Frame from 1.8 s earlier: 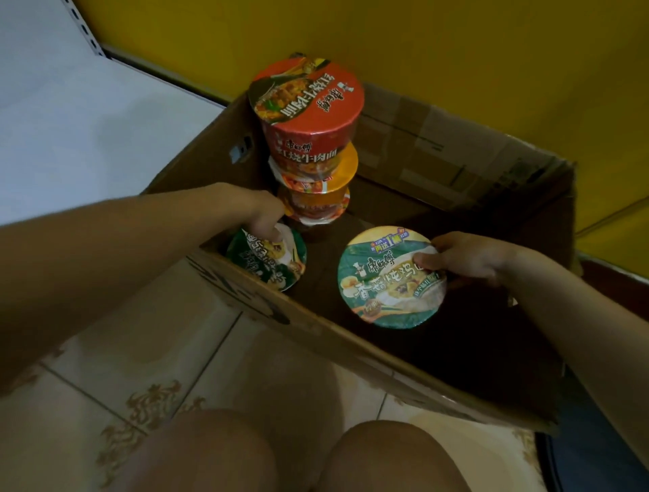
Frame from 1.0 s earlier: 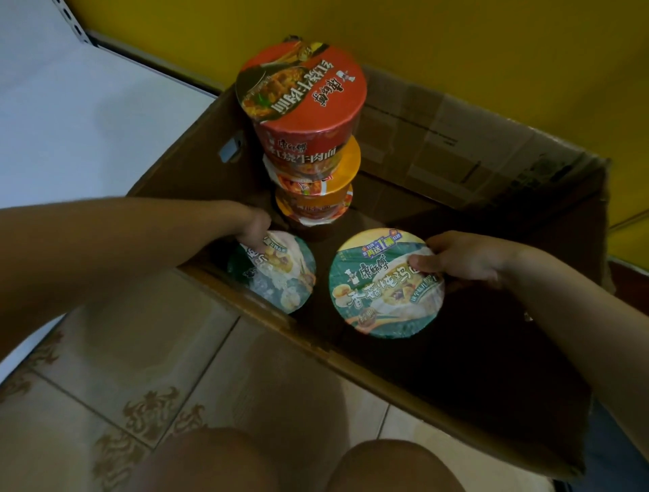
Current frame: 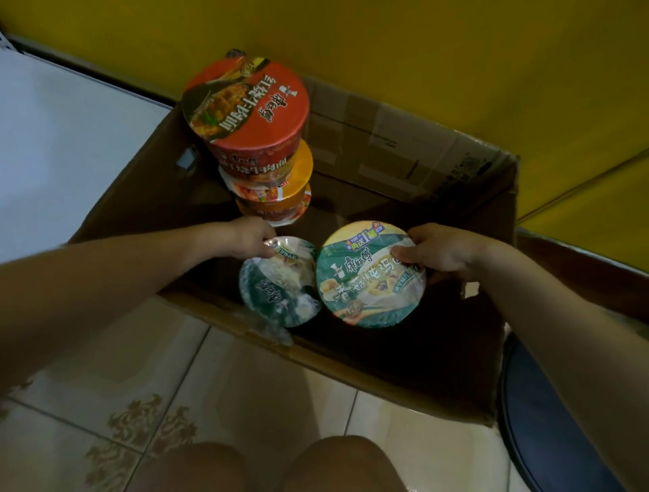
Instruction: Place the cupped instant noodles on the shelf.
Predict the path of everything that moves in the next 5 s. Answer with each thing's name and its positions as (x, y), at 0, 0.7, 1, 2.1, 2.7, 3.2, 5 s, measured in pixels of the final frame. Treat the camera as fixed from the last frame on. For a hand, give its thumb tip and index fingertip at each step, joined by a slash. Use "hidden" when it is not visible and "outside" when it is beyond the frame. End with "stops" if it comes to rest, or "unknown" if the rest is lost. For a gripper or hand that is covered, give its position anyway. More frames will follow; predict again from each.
green instant noodle cup: (281, 281) (322, 262) (308, 238) hidden hidden hidden hidden
green noodle cup with yellow lid band: (371, 274) (433, 275) (474, 247) hidden hidden hidden hidden
left hand: (275, 253)/(265, 255) (301, 218)/(298, 224) (257, 184)/(253, 201) unknown
right hand: (389, 251)/(387, 253) (465, 236)/(461, 241) (534, 190)/(510, 210) unknown

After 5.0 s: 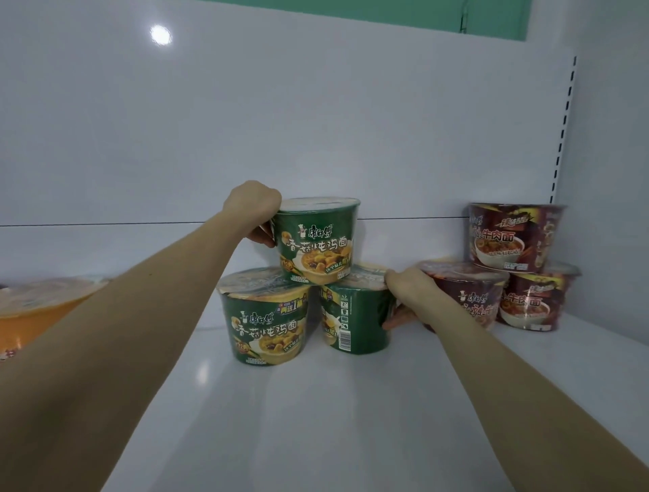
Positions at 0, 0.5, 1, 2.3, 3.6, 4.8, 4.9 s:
right hand: (383, 279)/(382, 288) (405, 267)/(400, 293) (418, 284)/(416, 289) unknown

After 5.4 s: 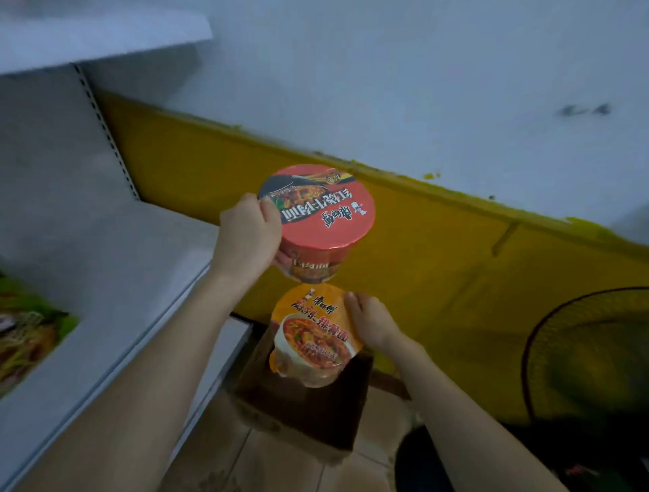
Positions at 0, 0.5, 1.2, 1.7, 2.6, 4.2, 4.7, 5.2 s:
red beef noodle cup: (315, 220) (253, 125) hidden hidden hidden hidden hidden hidden
orange instant noodle cup: (315, 335) (326, 401) hidden hidden hidden hidden hidden hidden
left hand: (263, 189)/(265, 209) outside/(62, 59) unknown
right hand: (345, 290)/(344, 309) (367, 291)/(379, 334) unknown

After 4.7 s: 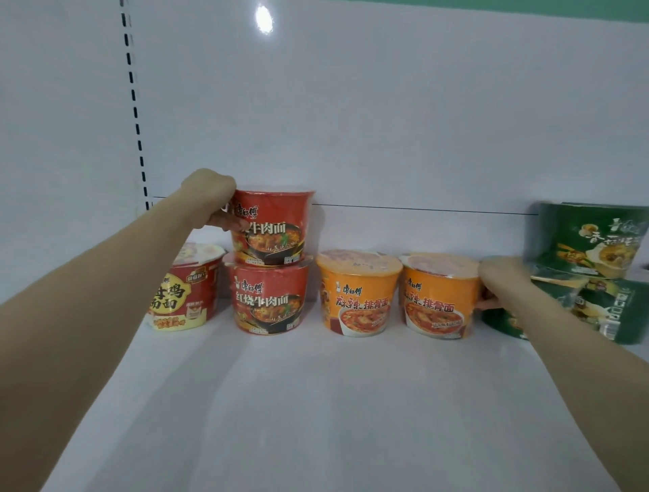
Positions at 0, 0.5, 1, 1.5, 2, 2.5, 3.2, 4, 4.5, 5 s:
left hand: (228, 196)/(230, 205) (220, 172)/(223, 194) (381, 315)/(357, 318) outside unknown
right hand: (480, 275)/(474, 280) (494, 261)/(477, 275) (502, 279)/(492, 301) outside unknown

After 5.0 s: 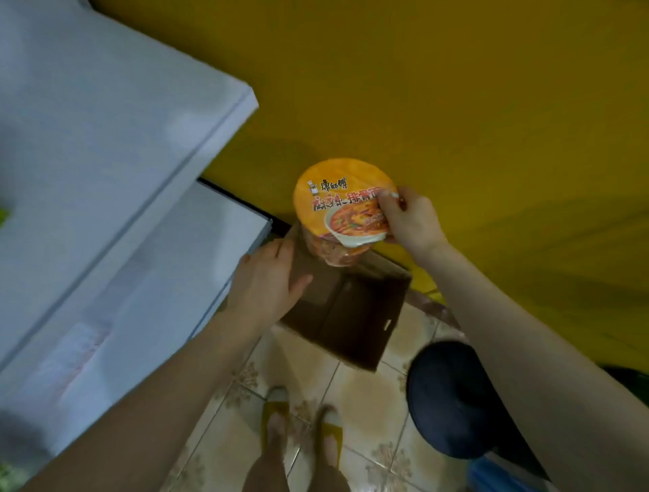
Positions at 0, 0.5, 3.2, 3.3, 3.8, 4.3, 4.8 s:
left hand: (312, 269)/(293, 235) (200, 439)/(122, 395) unknown

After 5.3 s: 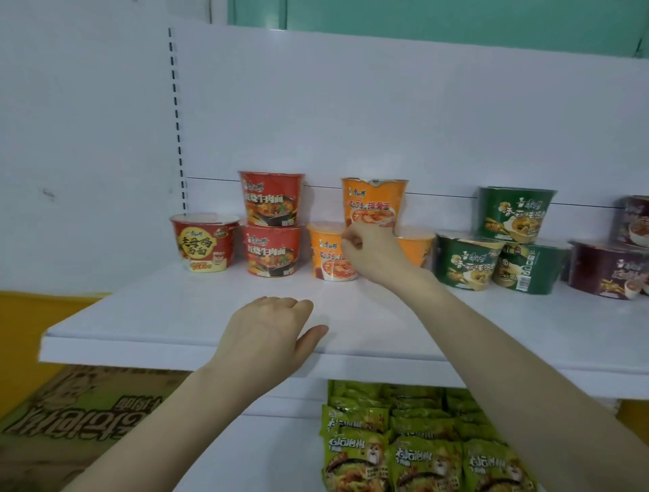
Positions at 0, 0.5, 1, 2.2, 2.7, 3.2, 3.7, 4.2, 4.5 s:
left hand: (320, 323)/(295, 330) (146, 312)/(129, 318) (150, 256)/(148, 243) (177, 225)/(181, 216) (221, 228)/(222, 220) (257, 231)/(259, 215) (262, 225)/(261, 219) (266, 228)/(258, 220) (261, 227)/(254, 218)
right hand: (345, 237)/(341, 238) (226, 253)/(231, 251) (209, 215)/(216, 205) (206, 233)/(211, 221) (271, 165)/(280, 152) (278, 177)/(286, 168) (287, 171)/(294, 167) (282, 173)/(290, 169) (280, 174)/(288, 169)

